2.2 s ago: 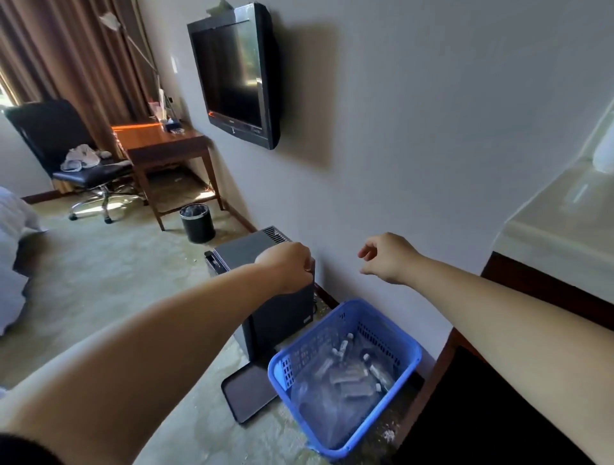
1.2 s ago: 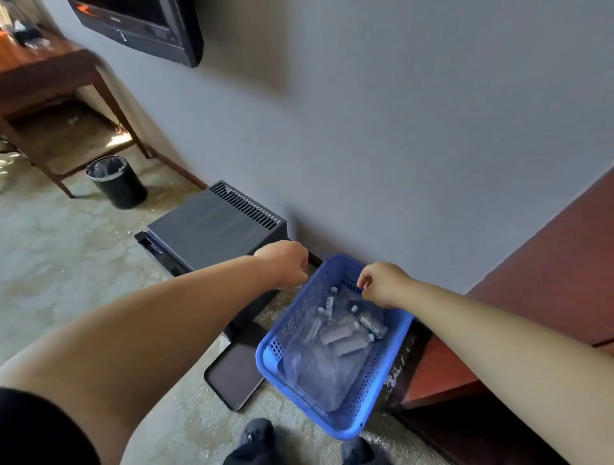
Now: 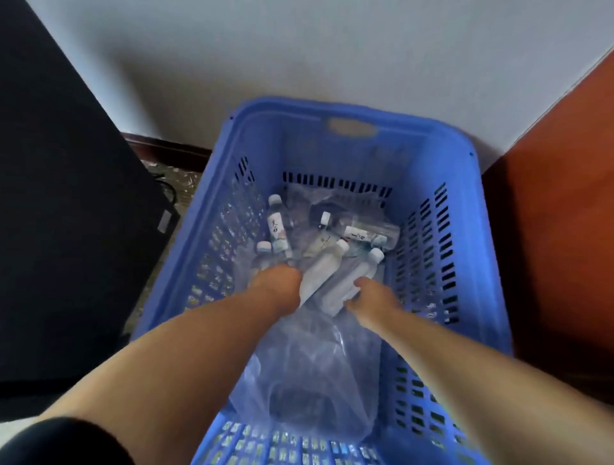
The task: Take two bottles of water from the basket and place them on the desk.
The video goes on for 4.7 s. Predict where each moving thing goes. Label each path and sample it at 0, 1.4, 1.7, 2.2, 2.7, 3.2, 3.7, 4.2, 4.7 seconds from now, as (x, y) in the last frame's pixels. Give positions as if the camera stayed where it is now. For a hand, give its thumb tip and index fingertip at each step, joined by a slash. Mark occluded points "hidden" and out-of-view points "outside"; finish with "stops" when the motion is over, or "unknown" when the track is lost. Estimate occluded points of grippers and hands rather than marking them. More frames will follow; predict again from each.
clear water bottle with white cap: (320, 271) (315, 320) (289, 302) hidden hidden hidden hidden hidden hidden
clear water bottle with white cap: (348, 283) (348, 332) (373, 321) hidden hidden hidden hidden hidden hidden
left hand: (292, 294)/(293, 286) (309, 339)/(297, 316) (307, 352)/(278, 331) unknown
right hand: (346, 298)/(354, 282) (324, 331)/(332, 319) (345, 320)/(383, 316) unknown

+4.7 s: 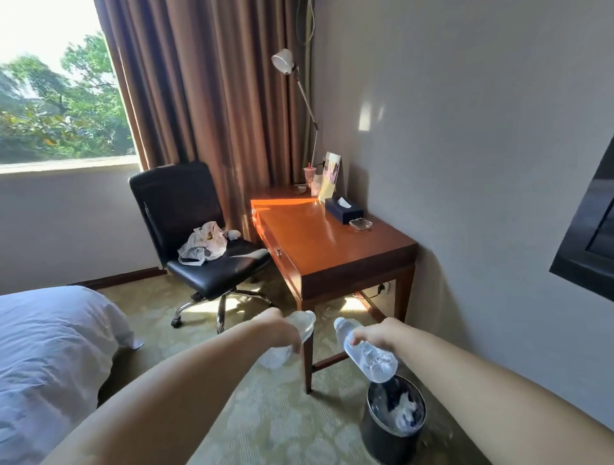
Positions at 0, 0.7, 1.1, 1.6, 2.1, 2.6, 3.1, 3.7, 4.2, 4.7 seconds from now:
clear water bottle with white cap: (290, 337) (327, 234) (346, 224) (352, 246) (363, 237) (363, 237) (360, 232) (381, 216) stops
clear water bottle with white cap: (365, 351) (352, 241) (358, 229) (357, 232) (368, 232) (372, 237) stops
left hand: (304, 350)/(283, 327) (334, 234)/(321, 232) (344, 229)/(342, 219) (346, 235)/(349, 235) (353, 226)/(355, 227) (356, 229)/(356, 228) (359, 232)/(360, 228) (377, 230)/(376, 230) (377, 233)/(375, 235) (361, 234)/(368, 236)
right hand: (350, 340)/(374, 336) (347, 235)/(355, 245) (350, 236)/(357, 230) (348, 237)/(356, 232) (367, 239)/(365, 229) (377, 238)/(373, 236) (356, 212)/(357, 211) (380, 202)/(381, 201) (380, 204)/(379, 202) (377, 202)/(381, 197)

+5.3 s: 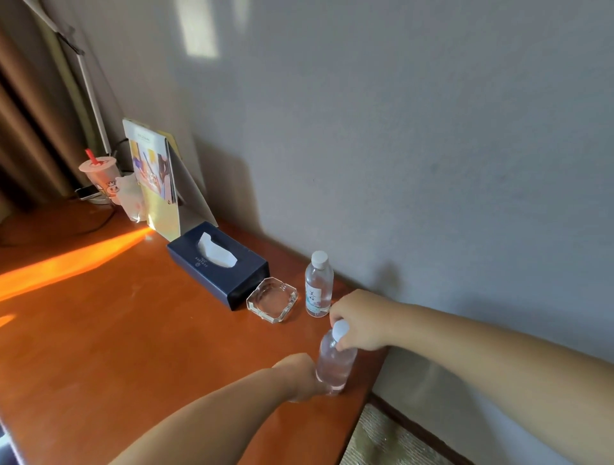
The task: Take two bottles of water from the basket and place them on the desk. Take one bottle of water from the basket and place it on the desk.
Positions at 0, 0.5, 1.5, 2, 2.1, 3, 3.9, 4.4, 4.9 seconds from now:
clear water bottle with white cap: (336, 359) (355, 305) (347, 301) (344, 299) (344, 300) (342, 300) (342, 300) hidden hidden
left hand: (333, 385)/(312, 390) (355, 358)/(348, 338) (334, 361)/(331, 350) (332, 354)/(328, 341) (331, 353)/(327, 342) (315, 360)/(313, 349) outside unknown
right hand: (334, 344)/(341, 334) (360, 272)/(372, 290) (340, 281)/(346, 272) (341, 277)/(345, 270) (341, 278)/(345, 270) (348, 324)/(362, 294) outside unknown

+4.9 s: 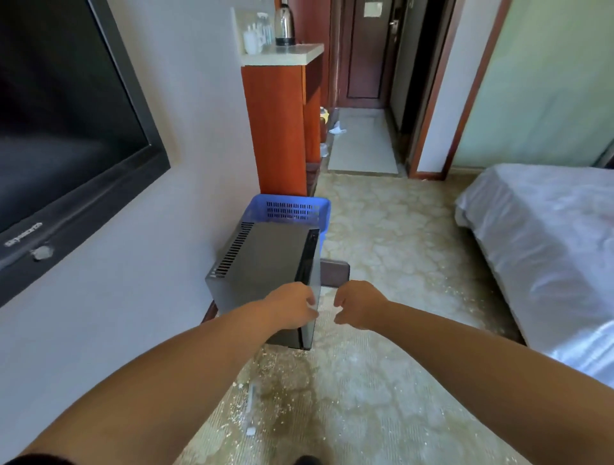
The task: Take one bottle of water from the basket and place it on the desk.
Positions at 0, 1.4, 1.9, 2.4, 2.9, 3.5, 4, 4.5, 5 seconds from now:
left hand: (318, 311)/(312, 303) (376, 177)/(372, 176) (363, 154)/(361, 155) (346, 141)/(343, 143) (324, 139)/(323, 142) (312, 160)/(310, 164) (311, 178)/(308, 181) (315, 209)/(313, 211) (296, 244)/(293, 248)
right hand: (336, 317)/(338, 306) (394, 177)/(394, 176) (376, 154)/(376, 155) (360, 138)/(359, 142) (343, 131)/(343, 134) (326, 148)/(321, 151) (316, 159)/(313, 163) (317, 191)/(315, 193) (307, 229)/(306, 230)

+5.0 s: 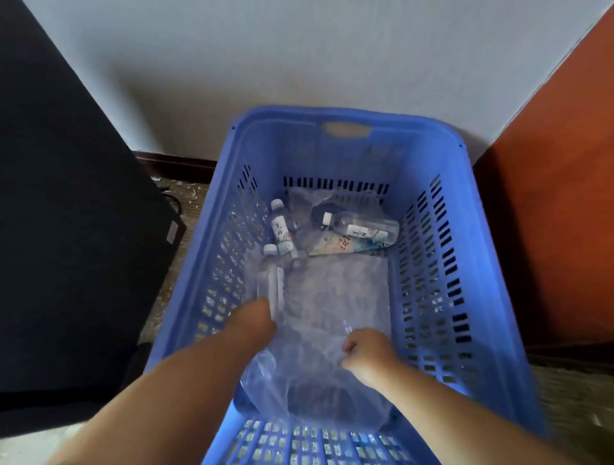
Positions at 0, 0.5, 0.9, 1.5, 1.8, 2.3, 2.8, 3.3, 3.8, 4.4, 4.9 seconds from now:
left hand: (270, 320)/(263, 312) (296, 296)/(281, 308) unknown
right hand: (348, 362)/(350, 356) (361, 366)/(380, 367) outside unknown

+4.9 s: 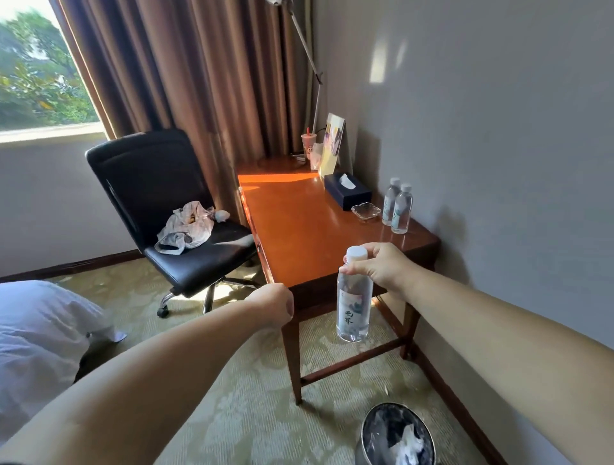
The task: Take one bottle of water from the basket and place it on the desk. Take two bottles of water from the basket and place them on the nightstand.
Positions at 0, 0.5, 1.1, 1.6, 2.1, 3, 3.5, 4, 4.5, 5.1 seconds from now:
clear water bottle with white cap: (354, 295) (399, 257) (422, 241) (424, 238) (424, 243) (426, 244) (416, 236) (416, 236) hidden hidden
left hand: (286, 314)/(292, 317) (350, 258)/(353, 265) (373, 224)/(372, 228) (374, 224)/(373, 229) (372, 225)/(372, 230) (382, 223)/(380, 228) (421, 234)/(418, 237) (545, 386)/(541, 386) outside unknown
right hand: (337, 271)/(341, 259) (391, 220)/(397, 211) (405, 196)/(413, 191) (408, 196)/(415, 193) (410, 204)/(414, 199) (410, 203)/(418, 200) (438, 222)/(467, 223) (593, 458)/(607, 459) unknown

